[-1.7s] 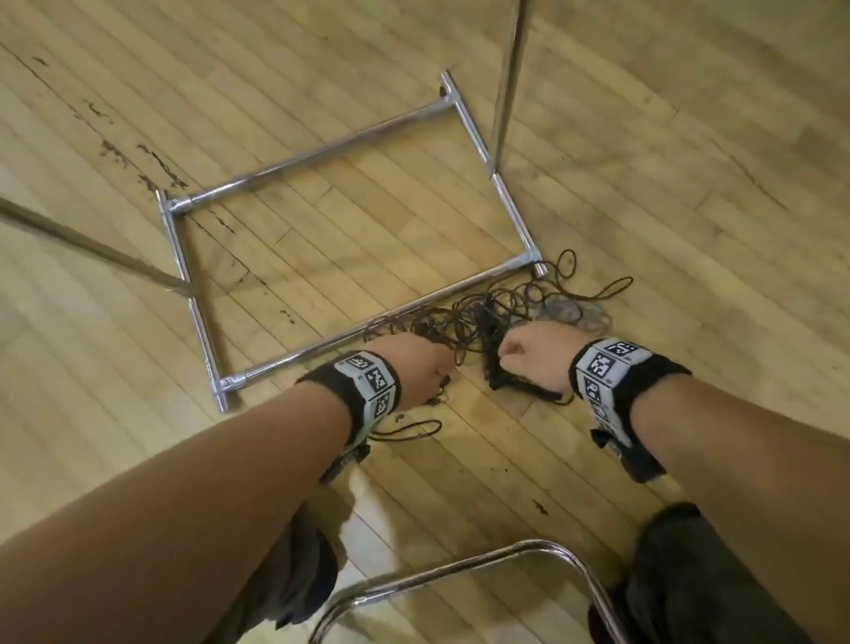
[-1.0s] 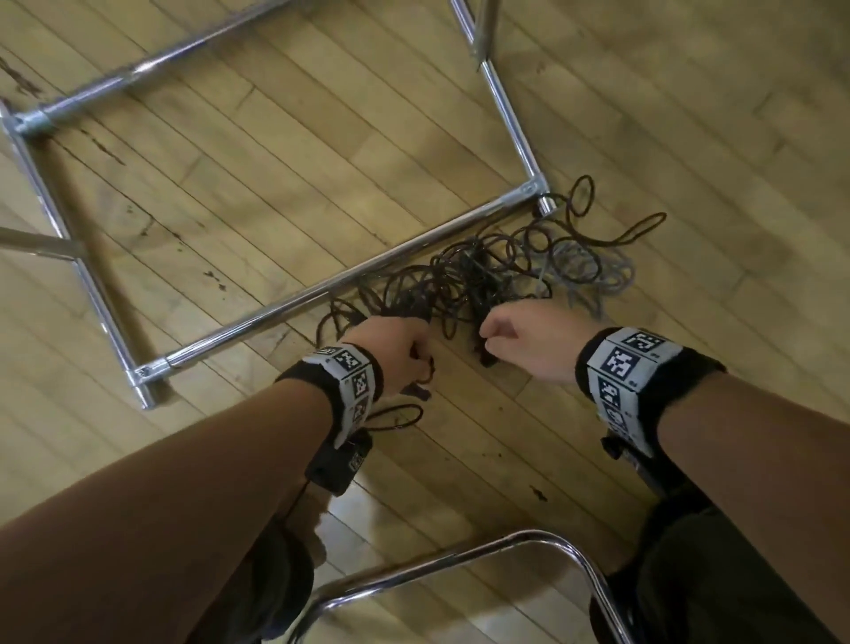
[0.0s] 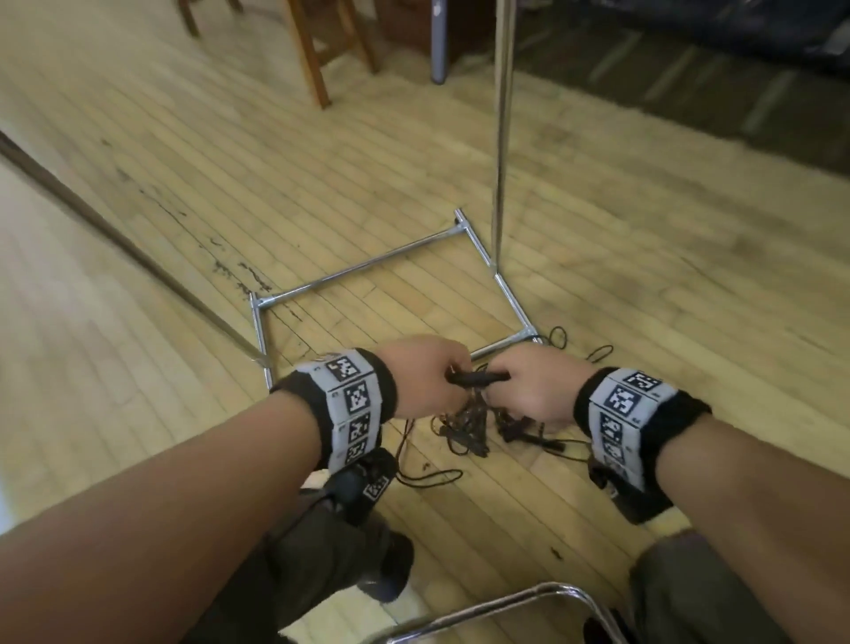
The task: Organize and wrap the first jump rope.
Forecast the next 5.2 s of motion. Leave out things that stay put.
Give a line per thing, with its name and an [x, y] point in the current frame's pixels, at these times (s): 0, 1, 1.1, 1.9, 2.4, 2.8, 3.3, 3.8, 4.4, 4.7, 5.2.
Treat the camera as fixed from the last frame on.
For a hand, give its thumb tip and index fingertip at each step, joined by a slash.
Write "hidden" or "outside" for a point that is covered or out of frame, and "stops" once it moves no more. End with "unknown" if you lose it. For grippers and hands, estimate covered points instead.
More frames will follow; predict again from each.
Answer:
brown jump rope with dark handles: [475, 378] [363, 229] [419, 263] [356, 209] [353, 246] [438, 215] [365, 201] [416, 202] [425, 196] [335, 220] [456, 244]
left hand: [465, 394]/[465, 389] [393, 161]/[406, 175] [455, 214]/[470, 205] [338, 94]/[336, 131] [344, 177]/[342, 182] [476, 191]/[493, 200] [372, 115]/[378, 137] [449, 187]/[461, 160] [466, 175]/[459, 202] [336, 140]/[340, 148] [495, 244]/[503, 244]
right hand: [485, 392]/[502, 406] [542, 315]/[564, 355] [525, 278]/[546, 302] [495, 307]/[514, 347] [530, 199]/[543, 248] [499, 199]/[502, 246] [546, 312]/[555, 340] [539, 211]/[533, 247] [550, 257]/[566, 280] [628, 299]/[640, 324] [493, 261]/[500, 281]

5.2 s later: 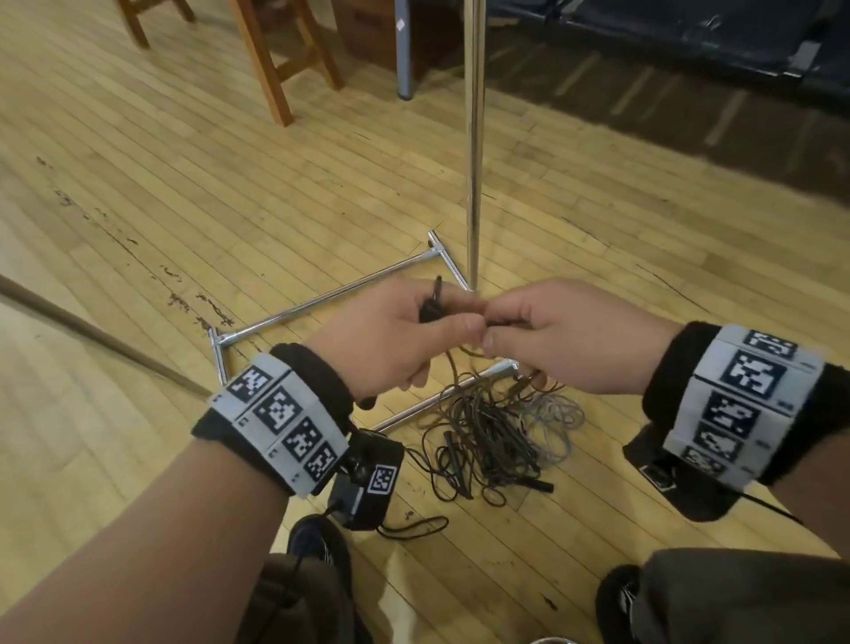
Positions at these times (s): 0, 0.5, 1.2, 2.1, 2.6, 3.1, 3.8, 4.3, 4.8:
brown jump rope with dark handles: [432, 313] [364, 291] [433, 309] [418, 306] [354, 294] [368, 290] [399, 306] [297, 266] [411, 300]
left hand: [476, 316]/[485, 313] [373, 225]/[381, 252] [472, 318]/[477, 321] [460, 306]/[474, 290] [362, 231]/[365, 260] [382, 251]/[380, 211] [419, 244]/[407, 279] [240, 181]/[250, 208] [454, 311]/[446, 228]
right hand: [474, 334]/[484, 356] [551, 342]/[560, 365] [478, 326]/[485, 345] [491, 334]/[511, 365] [548, 323]/[562, 349] [529, 282]/[532, 316] [529, 312]/[540, 336] [562, 332]/[579, 354] [503, 272]/[508, 314]

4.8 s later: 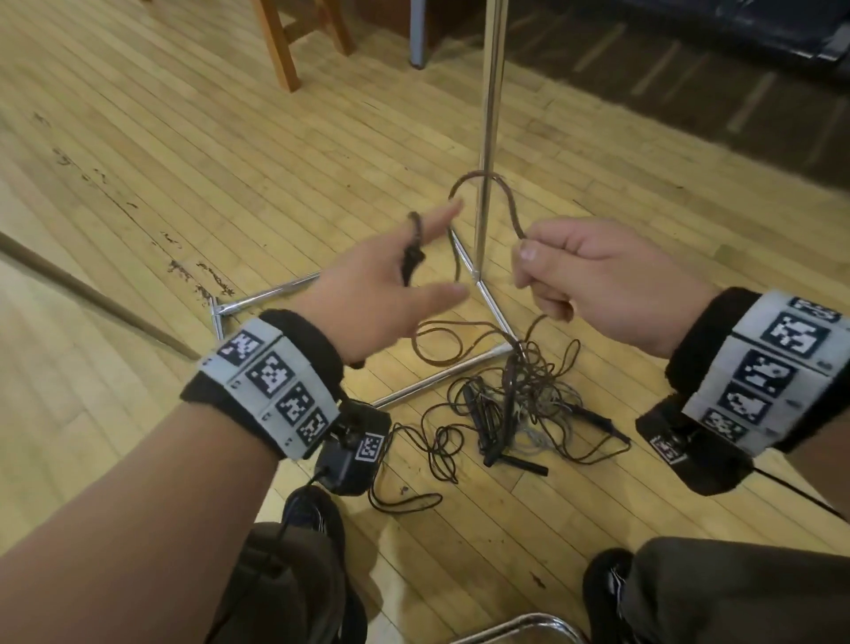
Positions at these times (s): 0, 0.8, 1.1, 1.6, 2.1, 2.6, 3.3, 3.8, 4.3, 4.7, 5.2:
brown jump rope with dark handles: [418, 272] [410, 294] [448, 310] [450, 309] [491, 342] [472, 323] [452, 262] [262, 266] [476, 324] [468, 330] [305, 253]
left hand: [463, 286]/[459, 198] [419, 204]/[425, 239] [430, 254]/[430, 266] [426, 251]/[427, 269] [511, 323]/[497, 308] [489, 335]/[498, 330] [451, 265]/[467, 268] [227, 185]/[233, 175] [502, 307]/[508, 285] [502, 295]/[476, 321] [313, 159]/[298, 179]
right hand: [517, 246]/[520, 292] [537, 345]/[541, 367] [530, 286]/[510, 289] [539, 286]/[556, 316] [525, 264]/[522, 285] [489, 285]/[510, 303] [491, 311]/[485, 327] [599, 310]/[607, 334] [487, 295]/[495, 317] [495, 304]/[513, 327] [583, 344]/[593, 353]

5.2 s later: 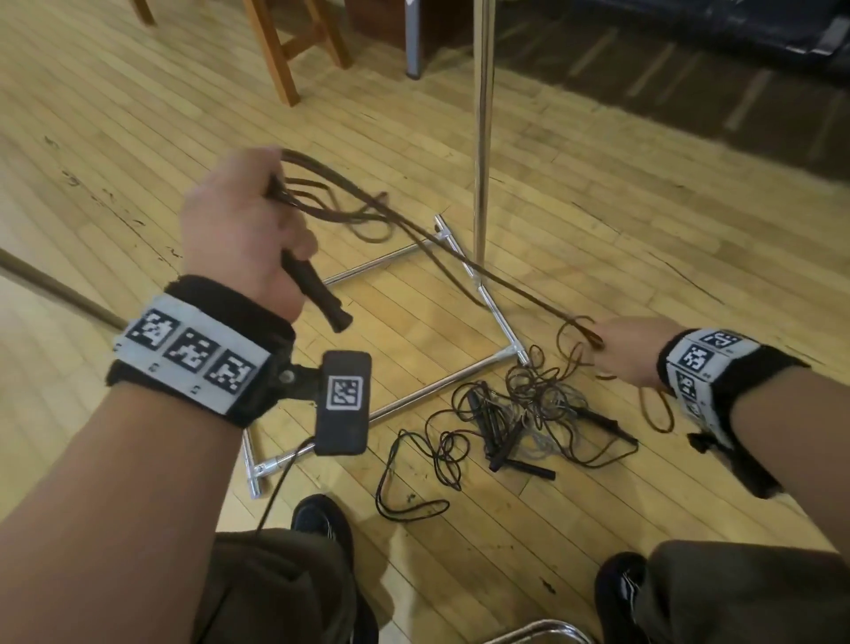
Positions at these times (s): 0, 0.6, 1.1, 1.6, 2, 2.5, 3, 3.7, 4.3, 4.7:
brown jump rope with dark handles: [303, 266] [459, 316] [464, 267] [452, 270] [472, 244] [490, 330] [483, 319] [477, 305] [476, 313] [482, 295]
left hand: [307, 176]/[293, 196] [476, 251]/[481, 284] [477, 198]/[448, 243] [387, 108]/[436, 173] [444, 163]/[434, 176] [482, 351]/[467, 323] [475, 353]/[479, 336] [479, 335]/[457, 335] [483, 338]/[455, 347] [483, 333]/[463, 338]
right hand: [582, 347]/[594, 355] [504, 341]/[433, 268] [441, 324]/[430, 337] [464, 265]/[459, 307] [503, 240]/[498, 284] [492, 318]/[509, 336] [501, 309]/[488, 315] [507, 277]/[502, 283] [511, 298]/[505, 293] [527, 283]/[519, 290]

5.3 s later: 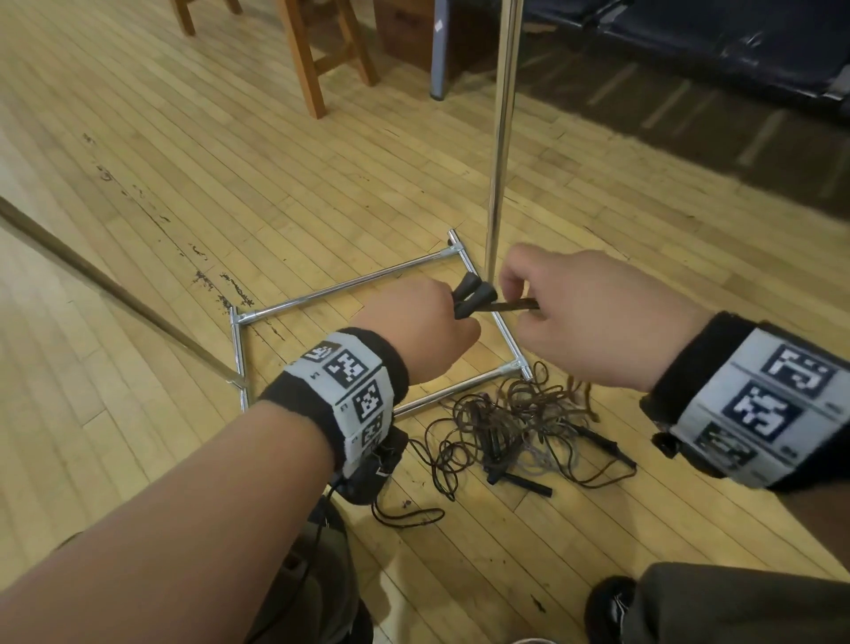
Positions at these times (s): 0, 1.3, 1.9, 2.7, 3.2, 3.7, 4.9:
brown jump rope with dark handles: [473, 297] [505, 378] [450, 292] [501, 391] [483, 300] [456, 299] [527, 361]
left hand: [466, 314]/[445, 329] [487, 390]/[475, 399] [445, 316]/[435, 326] [493, 392]/[481, 388] [464, 332]/[432, 230] [480, 283]/[504, 314] [521, 404]/[517, 370]
right hand: [519, 312]/[509, 299] [520, 343]/[543, 355] [483, 341]/[494, 379] [486, 360]/[493, 381] [500, 285]/[520, 313] [467, 304]/[482, 324] [550, 364]/[550, 367]

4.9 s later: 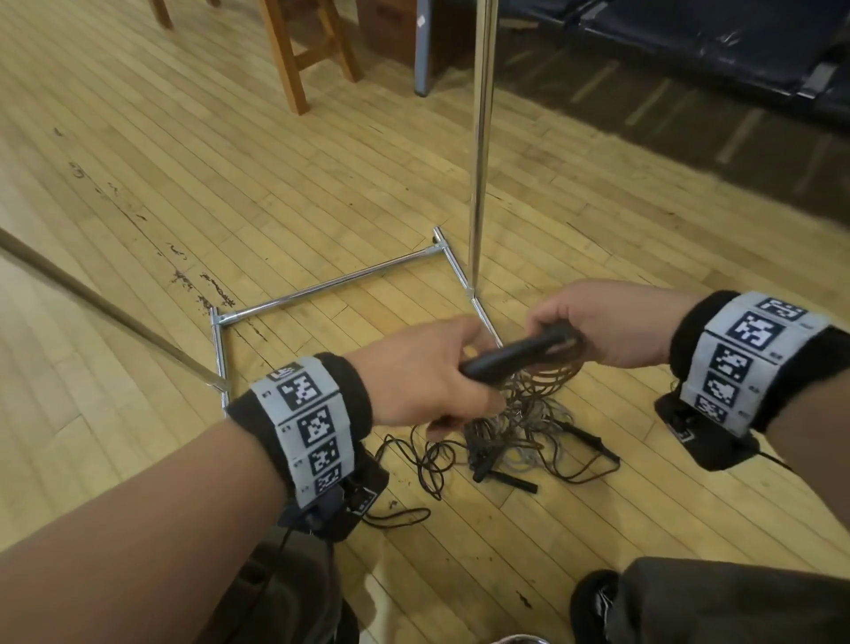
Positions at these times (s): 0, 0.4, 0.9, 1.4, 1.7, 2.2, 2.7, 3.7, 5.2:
brown jump rope with dark handles: [505, 361] [462, 359] [467, 322] [462, 318] [455, 303] [444, 310] [429, 291] [466, 365] [443, 313]
left hand: [498, 405]/[494, 370] [451, 381]/[460, 383] [499, 347]/[496, 359] [505, 330]/[501, 348] [470, 258]/[488, 303] [460, 264]/[474, 306] [448, 274]/[458, 292] [466, 396]/[460, 385] [467, 310]/[478, 312]
right hand: [528, 363]/[527, 367] [465, 359]/[475, 363] [472, 279]/[487, 325] [472, 265]/[476, 284] [471, 253]/[471, 266] [458, 286]/[458, 291] [475, 296]/[465, 301] [477, 342]/[480, 355] [497, 243]/[473, 246]

